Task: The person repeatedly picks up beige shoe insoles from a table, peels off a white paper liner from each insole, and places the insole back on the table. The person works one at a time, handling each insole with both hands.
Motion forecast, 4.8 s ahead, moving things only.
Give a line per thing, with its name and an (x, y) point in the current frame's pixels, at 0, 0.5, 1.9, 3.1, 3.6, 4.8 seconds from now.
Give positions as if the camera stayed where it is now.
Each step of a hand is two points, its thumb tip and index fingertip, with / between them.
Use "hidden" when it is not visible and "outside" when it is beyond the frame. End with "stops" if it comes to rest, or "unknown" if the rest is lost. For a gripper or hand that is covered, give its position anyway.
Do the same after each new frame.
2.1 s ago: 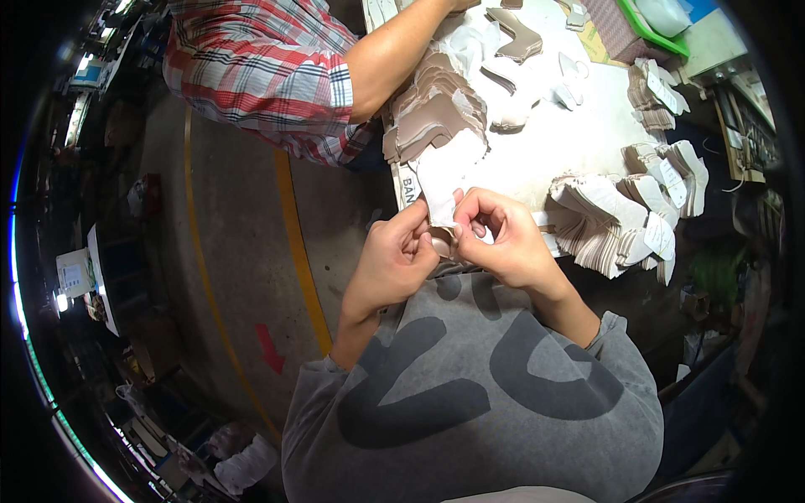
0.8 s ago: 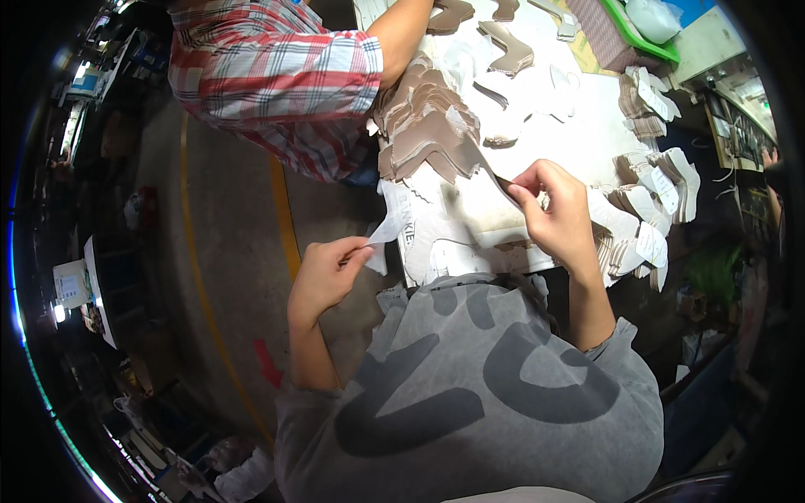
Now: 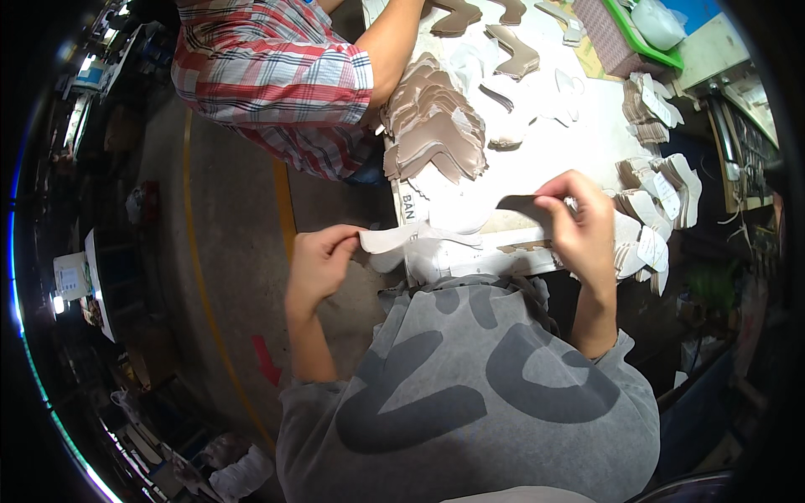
beige insole piece with white liner: (409, 235) (414, 148) (431, 133) hidden hidden hidden
beige insole piece with white liner: (497, 204) (575, 164) (435, 151) stops
beige insole piece with white liner: hidden (435, 212) (424, 217) (415, 205) (399, 211) (409, 189)
beige insole piece with white liner: hidden (437, 210) (428, 214) (419, 203) (403, 209) (412, 186)
left hand: (354, 241)/(362, 235) (397, 189)/(396, 180) (419, 228)/(416, 215) (417, 214)/(432, 196) (395, 211)/(410, 212) (419, 216)/(426, 250)
right hand: (547, 201)/(548, 201) (592, 192)/(593, 188) (445, 236)/(456, 194) (453, 242)/(429, 218) (440, 261)/(432, 236) (470, 212)/(475, 209)

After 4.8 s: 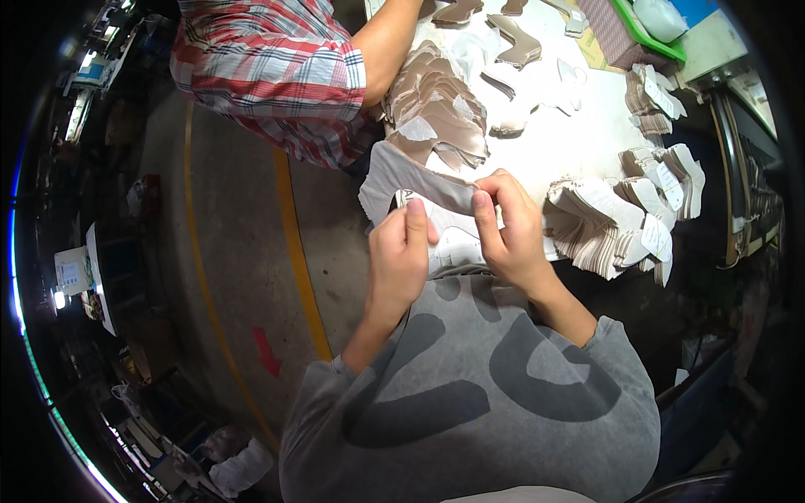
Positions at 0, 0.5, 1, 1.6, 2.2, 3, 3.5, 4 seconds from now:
beige insole piece with white liner: (409, 174) (442, 230) (451, 245) (446, 249) (455, 238) (465, 249) (467, 243) (437, 238)
beige insole piece with white liner: (411, 171) (444, 227) (454, 243) (448, 246) (458, 235) (468, 247) (470, 241) (441, 235)
left hand: (419, 202)/(426, 236) (441, 224)/(429, 219) (451, 247)/(443, 252) (440, 234)/(437, 243) (454, 241)/(444, 237) (450, 251)/(460, 248) (453, 250)/(462, 250) (387, 199)/(396, 168)
right hand: (471, 197)/(475, 194) (453, 232)/(463, 228) (450, 246)/(463, 244) (445, 253)/(466, 258) (455, 239)/(464, 235) (468, 251)/(478, 250) (463, 245)/(474, 242) (464, 240)/(475, 230)

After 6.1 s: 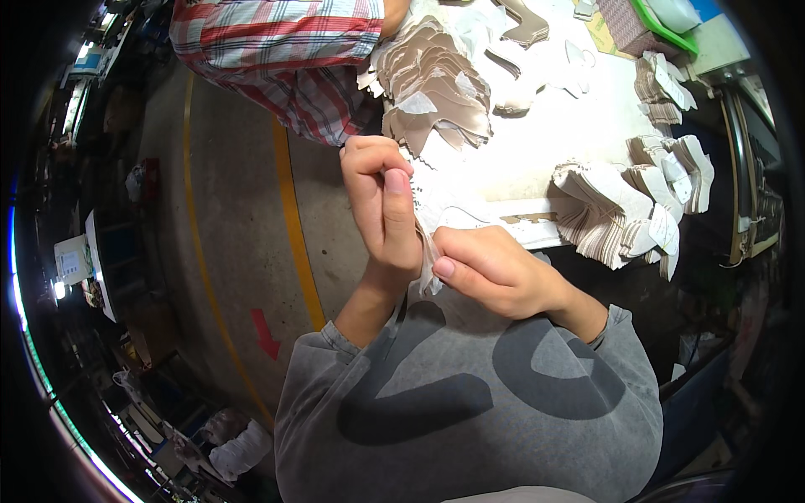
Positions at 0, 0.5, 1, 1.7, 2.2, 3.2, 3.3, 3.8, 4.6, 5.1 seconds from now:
beige insole piece with white liner: (424, 245) (424, 239) (457, 191) (435, 187) (423, 240) (345, 303) (244, 249) (498, 129) (433, 97) (433, 97)
beige insole piece with white liner: (429, 245) (431, 239) (463, 190) (447, 186) (466, 232) (546, 274) (711, 219) (554, 221) (433, 108) (444, 109)
left hand: (396, 174)/(400, 164) (386, 180)/(386, 165) (458, 229)/(444, 225) (431, 226)/(423, 229) (389, 257)/(391, 263) (311, 334)/(299, 326) (279, 317)/(271, 312) (446, 154)/(426, 155) (432, 209)/(417, 191) (436, 207)/(427, 198)
right hand: (435, 270)/(447, 272) (435, 263)/(448, 268) (459, 232)/(476, 242) (435, 236)/(459, 249) (475, 242)/(505, 254) (623, 297)/(635, 283) (711, 282)/(702, 262) (569, 253)/(590, 252) (474, 123)/(482, 126) (484, 162)/(482, 149)

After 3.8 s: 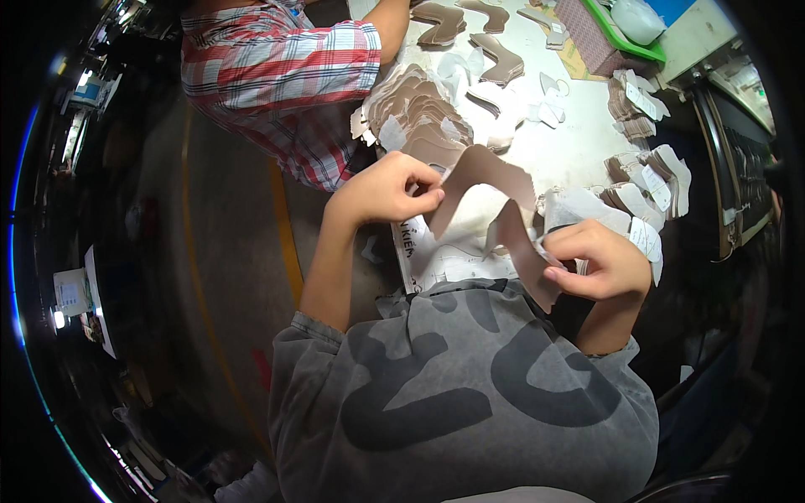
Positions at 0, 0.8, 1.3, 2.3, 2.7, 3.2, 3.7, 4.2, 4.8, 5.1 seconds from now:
beige insole piece with white liner: (481, 170) (422, 144) (422, 144) hidden hidden hidden hidden hidden hidden hidden
beige insole piece with white liner: (522, 249) (422, 155) (432, 157) (432, 157) (432, 157) (432, 157) (432, 157) (432, 157) hidden hidden
white-lined insole pair: (453, 258) (439, 232) (438, 226) (451, 245) (455, 250) (461, 256) (458, 252) (435, 226) (434, 264) (428, 264)
left hand: (436, 197)/(418, 199) (427, 248)/(412, 231) (430, 246)/(421, 238) (444, 247)/(433, 228) (455, 238)/(442, 243) (449, 253)/(453, 251) (441, 254)/(450, 248) (382, 218)/(361, 179) (401, 222)/(430, 215) (395, 230)/(420, 222)
right hand: (552, 274)/(572, 271) (460, 164)/(468, 166) (471, 201)/(469, 188) (453, 255)/(464, 245) (452, 239)/(477, 245) (450, 259)/(476, 257) (448, 258)/(472, 255) (463, 253)/(475, 236) (446, 294)/(452, 294) (442, 304)/(449, 298)

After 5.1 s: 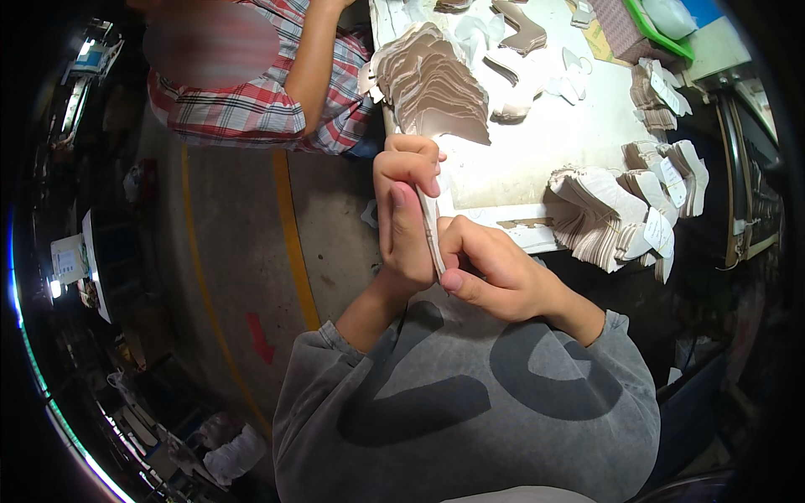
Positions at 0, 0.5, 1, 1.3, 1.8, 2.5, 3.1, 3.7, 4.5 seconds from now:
white-lined insole pair: (431, 230) (414, 182) (414, 169) (418, 151) (424, 150) (437, 167) (431, 160) (446, 223) (451, 232)
left hand: (398, 187)/(427, 180) (400, 193)/(381, 131) (367, 204)/(421, 186) (421, 186)/(435, 152) (431, 184)/(432, 139) (430, 204)/(429, 134) (423, 184)/(432, 134) (445, 220)/(428, 211) (452, 214)/(445, 217)
right hand: (444, 276)/(452, 270) (477, 199)/(482, 195) (495, 161)/(520, 142) (436, 238)/(453, 218) (446, 227)/(444, 214) (449, 231)/(451, 231) (444, 234)/(452, 215) (457, 230)/(464, 220) (461, 240)/(460, 230)

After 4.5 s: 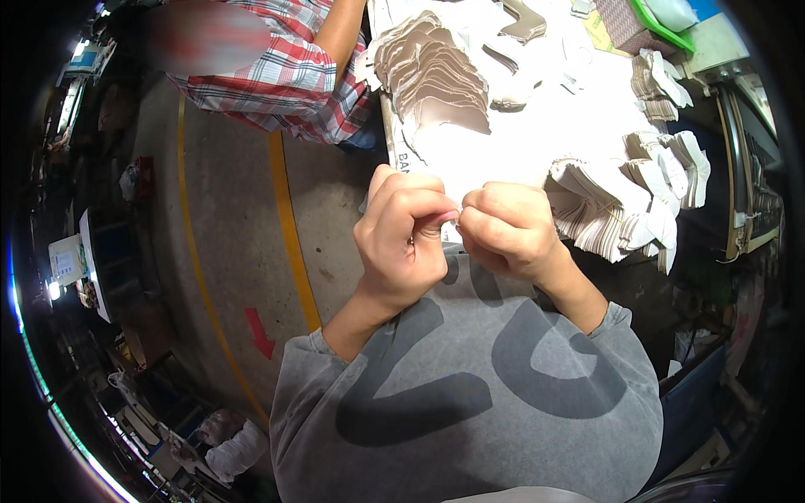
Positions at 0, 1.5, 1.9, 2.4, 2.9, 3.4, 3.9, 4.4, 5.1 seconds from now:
white-lined insole pair: (453, 220) (451, 209) (448, 203) (450, 243) (444, 249) (431, 168) (450, 151) (452, 209) (456, 222)
left hand: (453, 201)/(446, 203) (447, 191)/(443, 179) (433, 172)/(445, 165) (446, 166)/(467, 172) (438, 163)/(467, 170) (386, 159)/(422, 162) (409, 163)/(391, 143) (452, 208)/(445, 205) (445, 218)/(449, 217)
right hand: (463, 228)/(462, 218) (454, 222)/(483, 220) (461, 213)/(466, 194) (465, 189)/(467, 184) (462, 177)/(452, 184) (446, 211)/(457, 197) (467, 181)/(475, 174) (457, 216)/(475, 209) (453, 237)/(469, 231)

